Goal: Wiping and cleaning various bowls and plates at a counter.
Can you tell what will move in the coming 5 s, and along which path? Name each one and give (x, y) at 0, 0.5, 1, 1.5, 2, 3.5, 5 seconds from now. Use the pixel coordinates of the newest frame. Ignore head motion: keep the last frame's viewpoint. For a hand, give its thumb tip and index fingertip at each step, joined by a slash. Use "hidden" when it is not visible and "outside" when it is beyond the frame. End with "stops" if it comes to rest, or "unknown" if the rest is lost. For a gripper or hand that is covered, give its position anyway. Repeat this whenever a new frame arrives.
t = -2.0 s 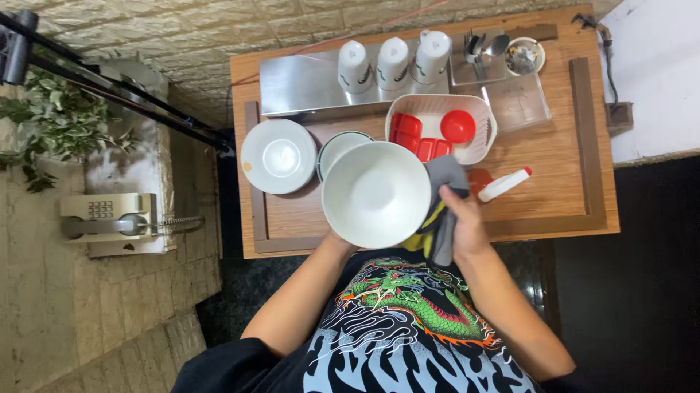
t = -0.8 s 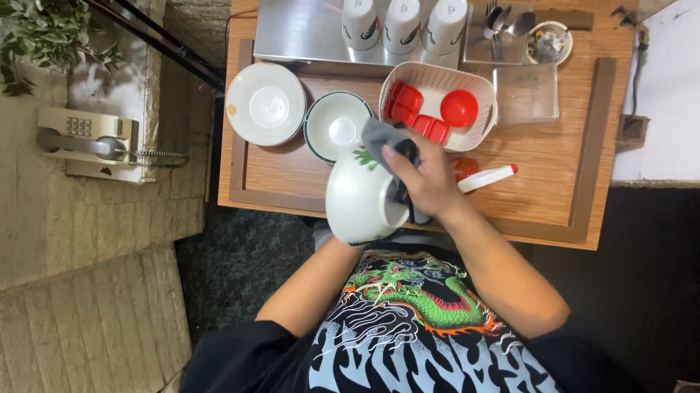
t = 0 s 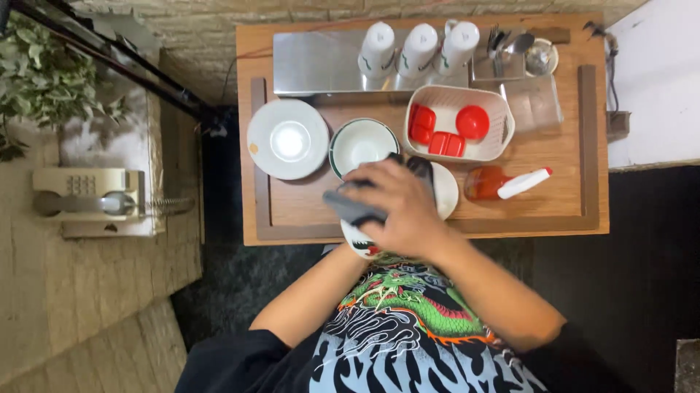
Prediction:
white bowl with rooster print: (364, 218) (297, 171) (310, 186) (290, 177) (277, 181) (278, 173) (323, 181)
gray and yellow cloth: (366, 201) (346, 165) (311, 162) (278, 172) (272, 182) (252, 195) (313, 183)
left hand: (388, 177)/(403, 166) (292, 133)/(316, 116) (328, 172)/(340, 140) (303, 154)/(329, 133) (285, 149)/(313, 129) (304, 163)/(316, 129) (330, 186)/(313, 175)
right hand: (365, 218)/(346, 191) (335, 163)/(339, 135) (311, 171)/(300, 138) (295, 198)/(271, 162) (284, 204)/(271, 171) (271, 221)/(228, 183) (255, 228)/(241, 194)

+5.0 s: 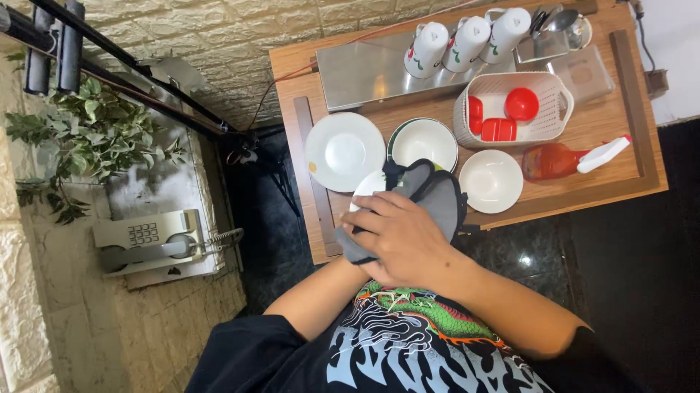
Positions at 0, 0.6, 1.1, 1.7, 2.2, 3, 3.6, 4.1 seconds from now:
white bowl with rooster print: (383, 196) (356, 192) (384, 192) (393, 169) (450, 167) (483, 139) (488, 151) (465, 170)
gray and yellow cloth: (421, 204) (408, 193) (407, 235) (404, 237) (478, 217) (487, 178) (498, 152) (458, 208)
left hand: (390, 201)/(372, 192) (347, 147)/(342, 109) (390, 145)/(351, 109) (385, 131)/(371, 118) (420, 146)/(415, 133) (473, 166)/(477, 107) (486, 155)/(466, 131) (448, 188)/(424, 159)
right hand: (365, 259)/(349, 227) (416, 172)/(401, 166) (418, 172)/(388, 169) (431, 165)/(401, 163) (472, 170)/(460, 155) (500, 129)/(486, 120) (499, 165)/(491, 142) (450, 206)/(437, 191)

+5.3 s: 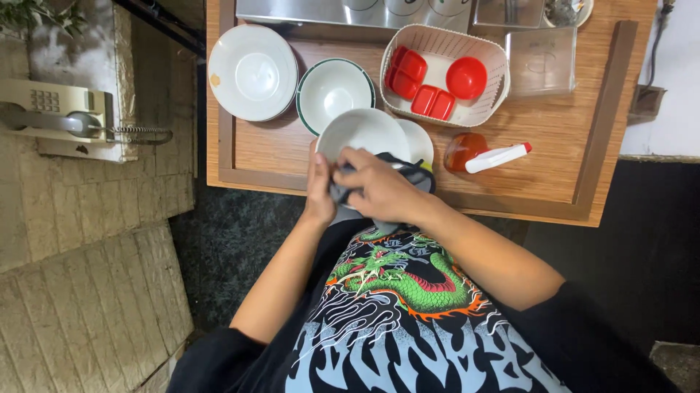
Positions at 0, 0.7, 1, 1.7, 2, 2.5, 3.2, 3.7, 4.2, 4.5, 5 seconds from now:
white bowl with rooster print: (363, 151) (381, 161) (378, 146) (390, 189) (398, 170) (397, 166) (388, 146) stops
white bowl with rooster print: (336, 95) (336, 95) (336, 95) (336, 95) (336, 95) (336, 95) (346, 101) (351, 106) (328, 108) (279, 118) (270, 141)
gray and yellow cloth: (372, 183) (413, 147) (367, 192) (425, 217) (425, 199) (421, 193) (386, 167) (369, 146) (345, 152) (311, 160) (213, 91)
left hand: (316, 153)/(334, 133) (333, 156)/(345, 133) (331, 162)/(334, 131) (360, 176)/(361, 174) (368, 163)/(364, 153) (365, 163)/(363, 148) (319, 119)/(308, 102) (323, 115)/(318, 108) (283, 102)/(299, 94) (224, 83)/(269, 67) (229, 103)/(273, 91)
right hand: (358, 186)/(335, 163) (375, 161)/(364, 147) (368, 188)/(352, 168) (413, 199)/(416, 190) (423, 180)/(434, 179) (419, 173)/(434, 173) (372, 140)/(385, 124) (368, 116)/(385, 112) (351, 122)/(374, 111) (308, 133)/(330, 114) (218, 124)/(217, 69)

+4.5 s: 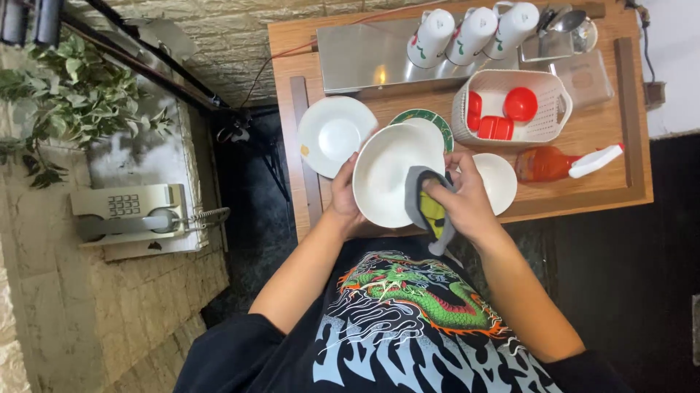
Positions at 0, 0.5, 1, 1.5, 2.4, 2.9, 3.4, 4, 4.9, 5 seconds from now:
white bowl with rooster print: (398, 175) (374, 198) (362, 177) (382, 164) (501, 168) (570, 179) (660, 254) (636, 298) (492, 251) (468, 236)
gray and yellow cloth: (431, 207) (372, 165) (387, 155) (409, 196) (423, 185) (473, 192) (526, 213) (537, 254) (444, 223) (418, 229)
left hand: (352, 152)/(380, 130) (342, 168)/(376, 151) (340, 166)/(369, 133) (378, 188)/(387, 140) (416, 164)/(428, 140) (454, 164)/(464, 136) (516, 201)/(516, 163) (491, 220)/(518, 211) (398, 196)/(431, 184) (385, 192)/(424, 178)
right hand: (427, 184)/(442, 164) (372, 193)/(382, 146) (399, 192)/(388, 151) (408, 174)/(399, 152) (435, 208)/(431, 189) (475, 216)/(469, 197) (525, 236)/(525, 208) (545, 284)/(535, 255) (470, 239)/(451, 218) (445, 244)/(425, 221)

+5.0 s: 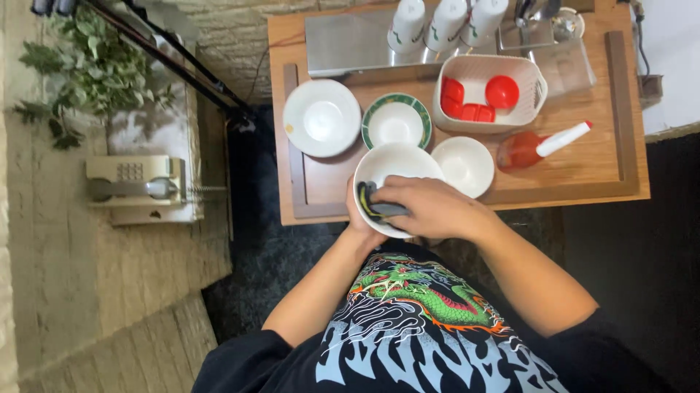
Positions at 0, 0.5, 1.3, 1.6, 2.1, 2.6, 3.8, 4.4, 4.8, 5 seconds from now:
white bowl with rooster print: (397, 189) (352, 160) (336, 137) (324, 127) (333, 140) (315, 129) (345, 155) (319, 145) (335, 149) (363, 141)
gray and yellow cloth: (378, 202) (327, 165) (341, 168) (325, 152) (330, 120) (326, 152) (328, 164) (343, 144) (387, 136) (416, 122)
left hand: (357, 173)/(394, 162) (310, 144)/(345, 134) (299, 130)/(321, 110) (296, 130)/(310, 104) (297, 130)/(319, 111) (292, 133)/(306, 108) (302, 142)/(333, 128) (276, 142)/(306, 122) (287, 144)/(322, 121) (316, 131)/(338, 128)
right hand: (403, 216)/(386, 196) (329, 186)/(322, 164) (342, 173)/(339, 158) (329, 134)/(329, 120) (341, 140)/(326, 122) (330, 131)/(333, 120) (348, 174)/(335, 163) (345, 160)/(338, 141) (368, 146)/(391, 110) (388, 143)/(411, 114)

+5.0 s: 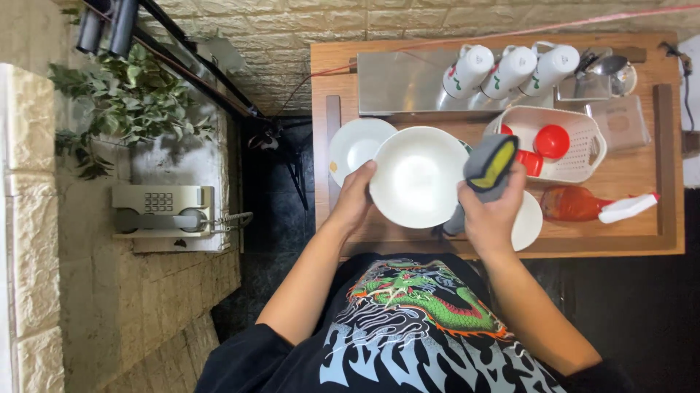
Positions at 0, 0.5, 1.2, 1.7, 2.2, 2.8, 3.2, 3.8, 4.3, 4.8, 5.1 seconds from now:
white bowl with rooster print: (419, 177) (396, 228) (360, 202) (376, 176) (373, 193) (365, 199) (397, 203) (480, 218) (470, 212) stops
gray and yellow cloth: (489, 169) (427, 171) (400, 159) (353, 200) (354, 213) (392, 191) (473, 192) (526, 264) (508, 252) (544, 246) (541, 247)
left hand: (371, 164)/(389, 158) (409, 181)/(412, 172) (402, 188)/(382, 156) (372, 162)/(397, 151) (385, 175)/(402, 167) (407, 197)/(406, 172) (423, 183)/(420, 165) (455, 198)/(446, 195) (444, 201)/(435, 198) (445, 202)/(434, 202) (448, 203)/(433, 206)
right hand: (455, 187)/(484, 160) (415, 186)/(434, 129) (402, 179)/(400, 148) (365, 223)/(346, 206) (378, 226)/(357, 210) (403, 214)/(393, 205) (486, 189)/(483, 176) (510, 241)/(503, 234) (497, 218)/(500, 221) stops

